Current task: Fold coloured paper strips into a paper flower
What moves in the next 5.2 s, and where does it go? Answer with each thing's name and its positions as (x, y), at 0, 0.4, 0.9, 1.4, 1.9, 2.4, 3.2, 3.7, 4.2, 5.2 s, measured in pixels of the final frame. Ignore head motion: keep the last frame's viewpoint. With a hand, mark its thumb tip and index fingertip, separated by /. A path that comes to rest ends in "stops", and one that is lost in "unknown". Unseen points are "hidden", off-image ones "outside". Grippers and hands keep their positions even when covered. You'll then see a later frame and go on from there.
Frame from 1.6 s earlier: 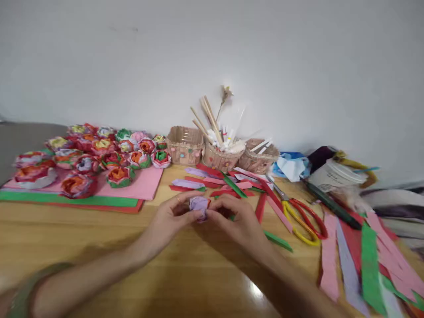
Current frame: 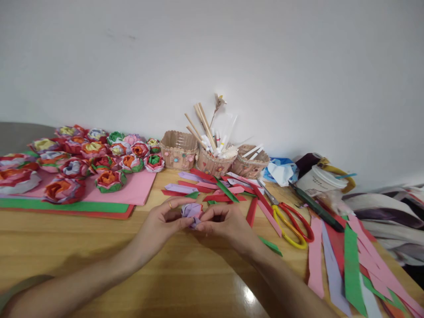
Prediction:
left hand: (195, 218)/(193, 203) (196, 221)/(196, 205) (194, 216)/(195, 201) (196, 217)/(198, 200) (192, 213)/(193, 204) (191, 211)/(192, 192) (191, 219)/(185, 189) (193, 222)/(188, 194) (195, 220)/(189, 197) (194, 214)/(189, 201)
right hand: (194, 227)/(198, 228) (193, 230)/(205, 230) (197, 222)/(198, 224) (192, 232)/(207, 230) (197, 218)/(203, 222) (206, 209)/(205, 210) (199, 219)/(201, 216) (197, 221)/(201, 219) (195, 221)/(198, 226) (196, 218)/(196, 222)

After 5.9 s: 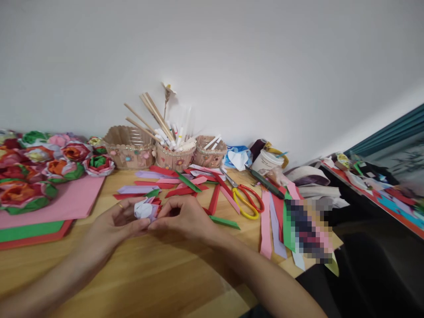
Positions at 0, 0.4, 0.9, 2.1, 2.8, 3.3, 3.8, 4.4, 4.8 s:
lilac and red paper flower: (147, 209) (147, 210) (147, 209) (145, 213) (145, 211) (147, 213) (147, 212) (145, 210) (143, 202)
dark smartphone: (306, 231) (306, 231) (306, 231) (306, 231) (303, 220) (328, 229) (258, 144) (222, 150) (222, 152)
left hand: (154, 215)/(149, 205) (152, 215)/(149, 203) (150, 212)/(148, 202) (155, 218)/(148, 203) (149, 219)/(142, 204) (156, 221)/(148, 203) (155, 217)/(148, 205) (149, 210)/(148, 202) (141, 209)/(142, 188)
right hand: (144, 229)/(158, 226) (148, 224)/(156, 225) (151, 220)/(153, 221) (244, 190)/(249, 173) (294, 229)/(321, 227) (327, 226)/(319, 231) (240, 157)/(253, 146) (209, 162)/(226, 153) (209, 165)/(228, 155)

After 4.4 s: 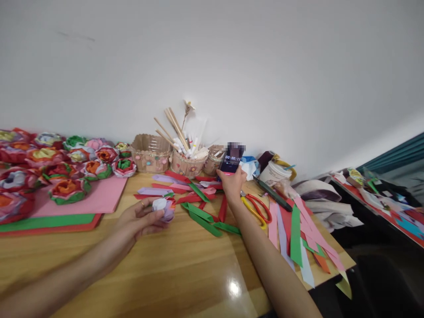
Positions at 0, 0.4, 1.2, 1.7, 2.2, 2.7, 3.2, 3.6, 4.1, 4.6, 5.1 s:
lilac and red paper flower: (164, 209) (163, 201) (161, 198) (158, 190) (161, 191) (159, 191) (157, 189) (157, 190) (154, 190) (157, 193) (159, 192)
left hand: (168, 209)/(166, 202) (161, 208)/(162, 189) (162, 206)/(158, 184) (158, 199)/(158, 177) (159, 197)/(158, 173) (159, 198)/(160, 178) (157, 196)/(156, 177) (155, 198)/(155, 178) stops
right hand: (219, 170)/(235, 163) (218, 173)/(237, 164) (213, 176)/(216, 172) (169, 197)/(165, 199) (170, 200)/(167, 203) (172, 198)/(165, 202) (166, 197)/(159, 206) (165, 197)/(158, 201) (164, 199)/(154, 205) (161, 203)/(159, 207) (172, 198)/(164, 202)

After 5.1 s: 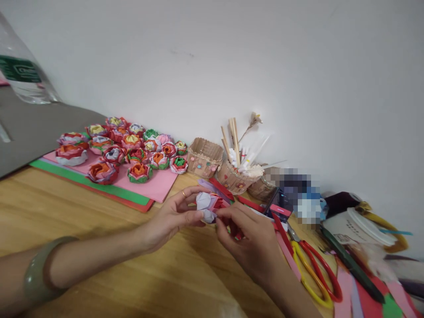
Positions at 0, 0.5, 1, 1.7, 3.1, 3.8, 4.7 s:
right hand: (221, 218)/(211, 219) (222, 215)/(213, 213) (215, 214)/(206, 217) (209, 224)/(209, 231) (216, 222)/(206, 223) (215, 217)/(205, 216) (214, 218)/(209, 221)

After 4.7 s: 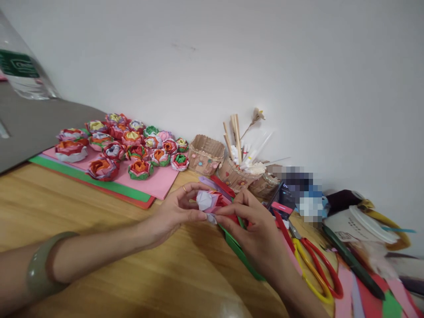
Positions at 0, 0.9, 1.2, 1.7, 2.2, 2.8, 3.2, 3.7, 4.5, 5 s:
left hand: (209, 216)/(210, 190) (204, 200)/(213, 190) (204, 202)/(209, 186) (206, 212)/(207, 184) (209, 215)/(209, 185) (209, 215)/(210, 185) (209, 219)/(210, 186) (209, 217)/(210, 185) stops
right hand: (217, 215)/(211, 217) (217, 218)/(215, 224) (236, 201)/(226, 200) (231, 208)/(220, 205) (214, 216)/(215, 222) (220, 212)/(216, 215) (212, 219)/(217, 215) (219, 211)/(213, 214) stops

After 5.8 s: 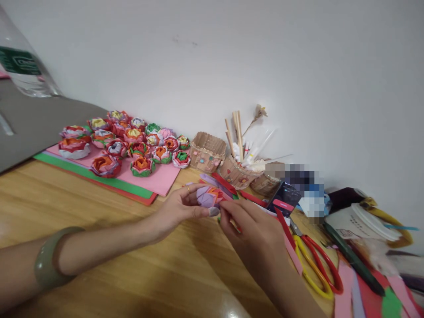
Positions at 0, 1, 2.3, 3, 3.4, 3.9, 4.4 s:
left hand: (212, 212)/(214, 189) (211, 213)/(213, 191) (212, 219)/(215, 189) (205, 197)/(209, 183) (205, 198)/(209, 182) (210, 213)/(210, 173) (210, 214)/(210, 178)
right hand: (225, 209)/(216, 207) (222, 208)/(216, 217) (220, 212)/(216, 219) (227, 213)/(217, 199) (230, 213)/(219, 203) (227, 205)/(221, 207) (226, 210)/(219, 208)

